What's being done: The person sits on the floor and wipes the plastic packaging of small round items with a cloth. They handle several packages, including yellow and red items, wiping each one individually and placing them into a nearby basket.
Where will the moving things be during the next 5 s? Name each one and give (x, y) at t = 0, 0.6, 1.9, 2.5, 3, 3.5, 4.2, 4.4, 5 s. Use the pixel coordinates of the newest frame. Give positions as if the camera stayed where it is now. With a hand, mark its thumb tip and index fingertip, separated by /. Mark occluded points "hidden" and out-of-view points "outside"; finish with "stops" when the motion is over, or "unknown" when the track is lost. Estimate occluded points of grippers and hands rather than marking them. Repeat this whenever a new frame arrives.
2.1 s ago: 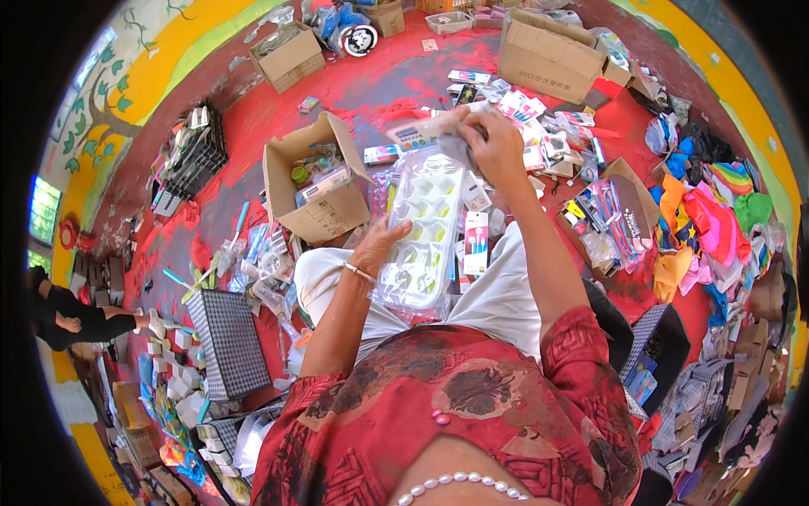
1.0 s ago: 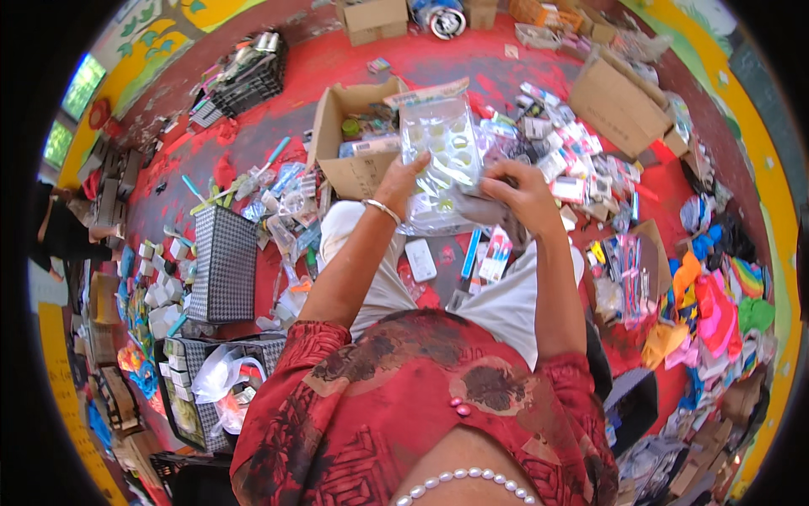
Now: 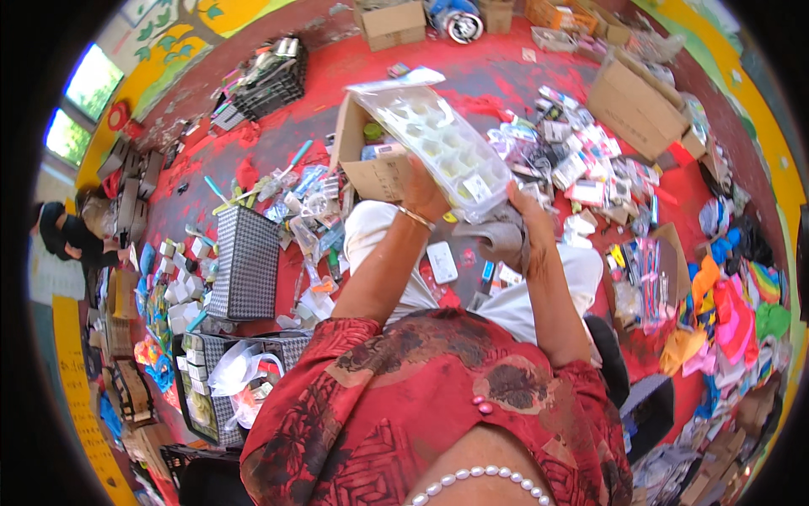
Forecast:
packaged ice tray with yellow round cells: (436, 145) (424, 135) (460, 150) (455, 136) (455, 151) (450, 137) (455, 124) (445, 112) (446, 105)
grey wiping cloth: (498, 240) (512, 237) (504, 217) (515, 136) (470, 150) (511, 239) (498, 201) (501, 238) (528, 222)
left hand: (408, 155)/(454, 125) (426, 131)/(451, 125) (447, 138)/(463, 140) (451, 139)/(453, 133) (444, 146)/(456, 147) (445, 130)/(446, 130) (454, 140)/(460, 122) (449, 141)/(453, 120) (457, 134)/(456, 112)
right hand: (516, 179)/(488, 183) (527, 188)/(512, 195) (523, 177)/(523, 182) (531, 150)/(535, 142) (497, 154)/(493, 150) (509, 188)/(511, 187) (493, 212)/(487, 191) (508, 203)/(505, 204) (552, 181)/(545, 189)

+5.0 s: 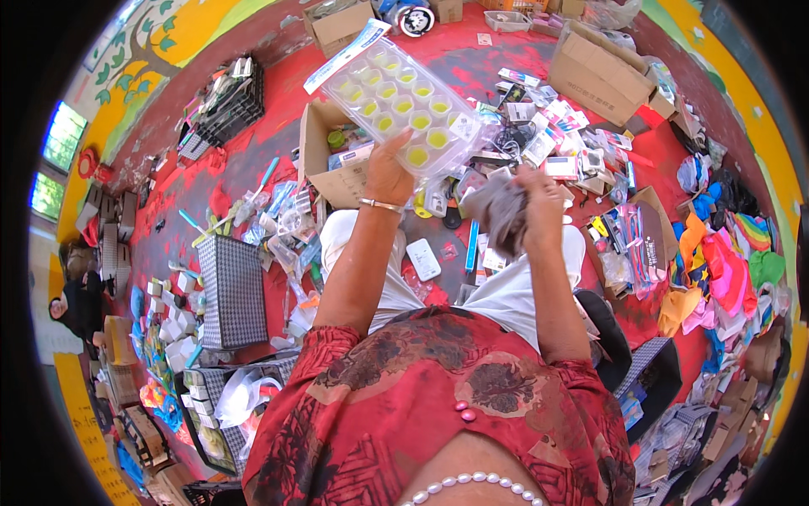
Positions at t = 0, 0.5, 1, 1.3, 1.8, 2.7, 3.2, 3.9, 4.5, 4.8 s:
packaged ice tray with yellow round cells: (398, 105) (419, 121) (472, 163) (470, 172) (408, 133) (606, 413) (491, 465) (492, 456) (531, 440) hidden
grey wiping cloth: (498, 210) (541, 144) (478, 82) (457, 95) (514, 204) (581, 449) (473, 486) (479, 472) (582, 438) (629, 413)
left hand: (412, 132)/(410, 110) (418, 143)/(423, 127) (453, 211)/(461, 175) (451, 213)/(460, 180) (397, 164)/(403, 147) (537, 163)/(543, 162) (488, 146)/(495, 149) (481, 170)/(485, 170) (442, 193)/(450, 192) (405, 169)/(408, 163)
right hand: (517, 165)/(510, 174) (549, 108)/(548, 105) (488, 95)/(485, 92) (464, 112)/(463, 110) (526, 160)/(514, 176) (604, 434)/(597, 431) (489, 475)/(485, 482) (503, 472)/(500, 475) (555, 463)/(556, 462) (645, 411)/(640, 409)

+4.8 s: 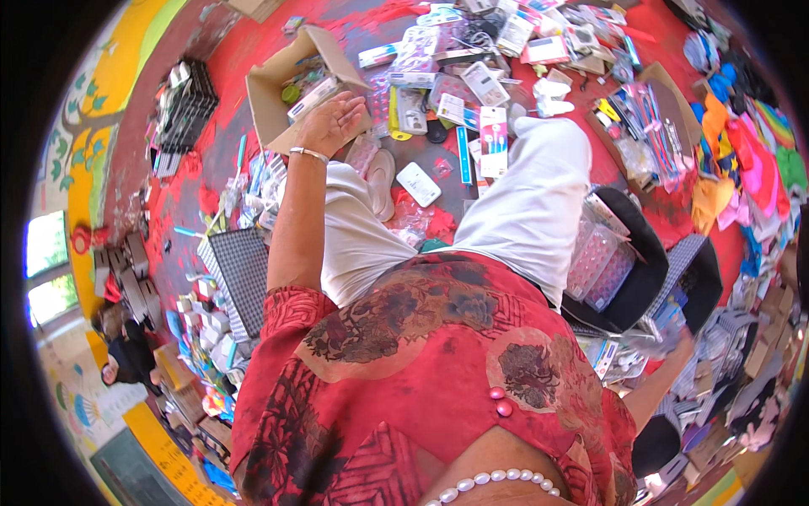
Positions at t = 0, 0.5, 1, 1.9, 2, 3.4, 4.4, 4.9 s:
grey wiping cloth: (670, 326) (498, 27) (537, 57) (503, 67) (498, 66) hidden (409, 47) (406, 41)
packaged ice tray with red round cells: (363, 152) (363, 152) (357, 162) (366, 149) (365, 144) (394, 47) (417, 57) (417, 61)
left hand: (346, 103)/(352, 94) (378, 147)/(382, 145) (389, 165)/(381, 171) (364, 175)/(358, 170) (363, 169)/(358, 166) (386, 37)/(406, 34) (406, 61)/(416, 49) (415, 76)/(424, 55)
right hand: (687, 325)/(681, 322) (528, 14)/(524, 6) (546, 25)/(547, 21) (520, 34)/(510, 23) (513, 33)/(503, 22) (444, 44)/(439, 44) (415, 68)/(405, 48) (426, 44)/(423, 36)

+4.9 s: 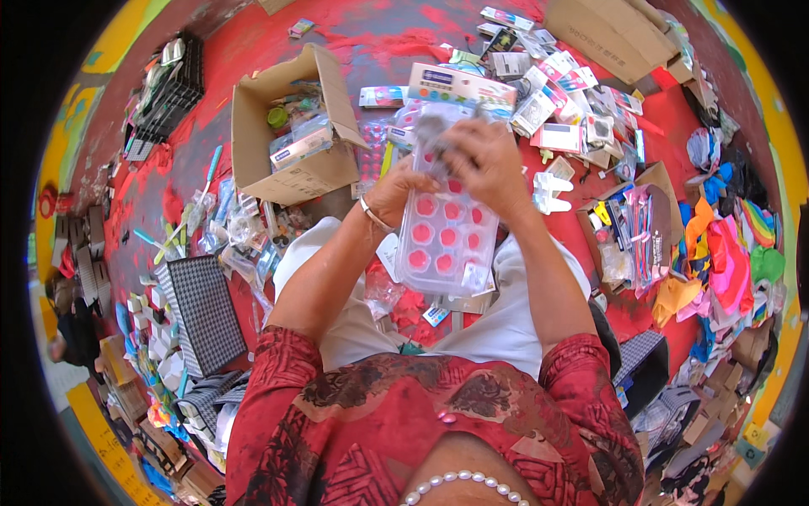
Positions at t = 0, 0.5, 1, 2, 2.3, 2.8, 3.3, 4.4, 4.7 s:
grey wiping cloth: (436, 137) (509, 153) (522, 159) (502, 160) (497, 122) (521, 116) (511, 128) (495, 175) (473, 179)
packaged ice tray with red round cells: (451, 196) (438, 176) (449, 177) (450, 178) (453, 203) (447, 209) (444, 209) (438, 165) (438, 162)
left hand: (436, 190)/(449, 157) (422, 180)/(426, 130) (428, 198)/(418, 134) (428, 133)/(433, 132) (430, 135)/(437, 140) (427, 138)/(434, 148) (413, 130)/(423, 135) (419, 156)/(425, 127) (413, 155)/(420, 144)
right hand: (459, 150)/(458, 136) (516, 126)/(511, 125) (537, 122)/(529, 115) (513, 123)/(509, 114) (511, 112)/(514, 101) (519, 109)/(525, 97) (516, 113)/(523, 105) (470, 153)/(462, 145) (473, 131)/(468, 138)

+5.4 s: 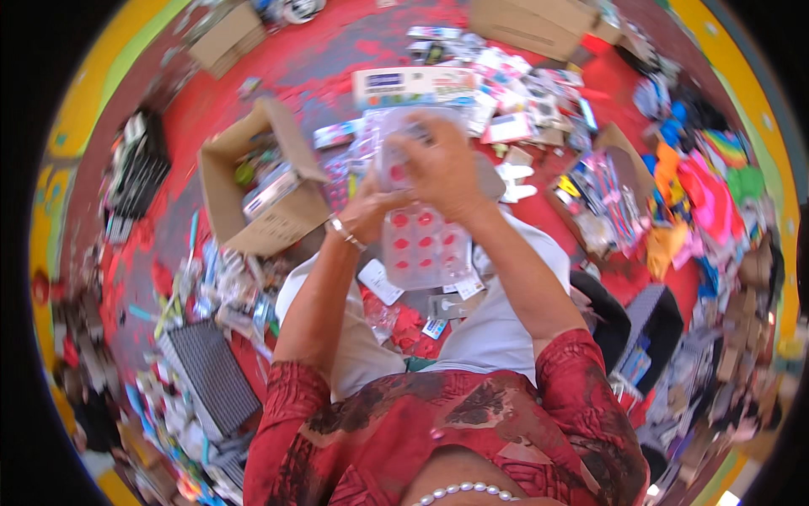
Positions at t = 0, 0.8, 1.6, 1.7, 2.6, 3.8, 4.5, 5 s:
grey wiping cloth: (423, 137) (383, 170) (452, 172) (454, 179) (399, 187) (432, 144) (422, 210) (390, 212)
packaged ice tray with red round cells: (423, 190) (404, 189) (389, 178) (390, 179) (371, 170) (363, 151) (332, 138) (340, 149)
left hand: (407, 199)/(406, 162) (407, 188)/(394, 146) (386, 170)/(375, 141) (385, 166)/(373, 138) (349, 150)/(359, 146) (342, 141)/(342, 135) (308, 137)/(311, 130) (286, 140)/(337, 114)
right hand: (412, 162)/(401, 140) (380, 165)/(379, 152) (423, 136)/(421, 145) (422, 140)/(421, 143) (385, 192)/(392, 180) (425, 126)/(433, 119) (400, 167)/(391, 175) (382, 212)/(380, 168)

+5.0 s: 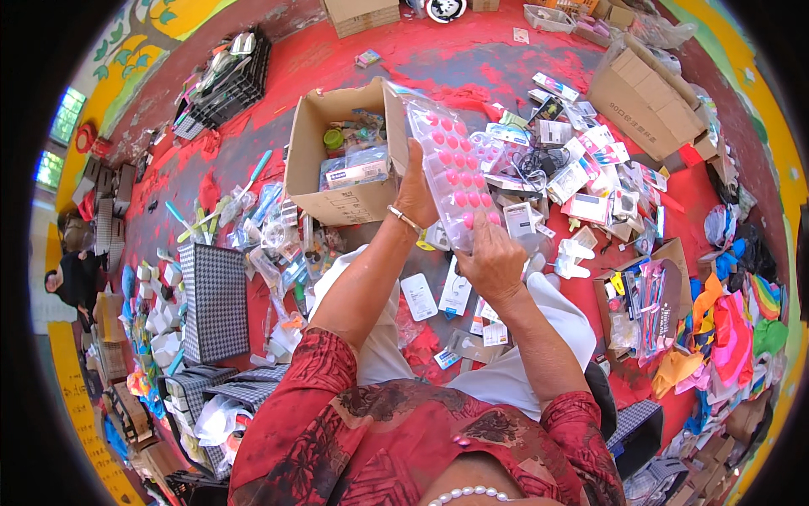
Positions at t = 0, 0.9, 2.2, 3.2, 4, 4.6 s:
grey wiping cloth: (476, 250) (418, 231) (442, 162) (432, 172) (529, 248) (476, 285)
packaged ice tray with red round cells: (453, 171) (480, 150) (445, 205) (446, 209) (421, 182) (440, 171)
left hand: (410, 140)/(460, 136) (431, 166)/(484, 177) (401, 158)/(455, 152) (471, 177)/(468, 167) (378, 155)/(417, 134) (404, 160)/(433, 146)
right hand: (463, 243)/(480, 206) (422, 224)/(424, 199) (442, 180)/(442, 157) (461, 118)/(469, 111) (543, 239)/(538, 231) (479, 242)/(475, 245)

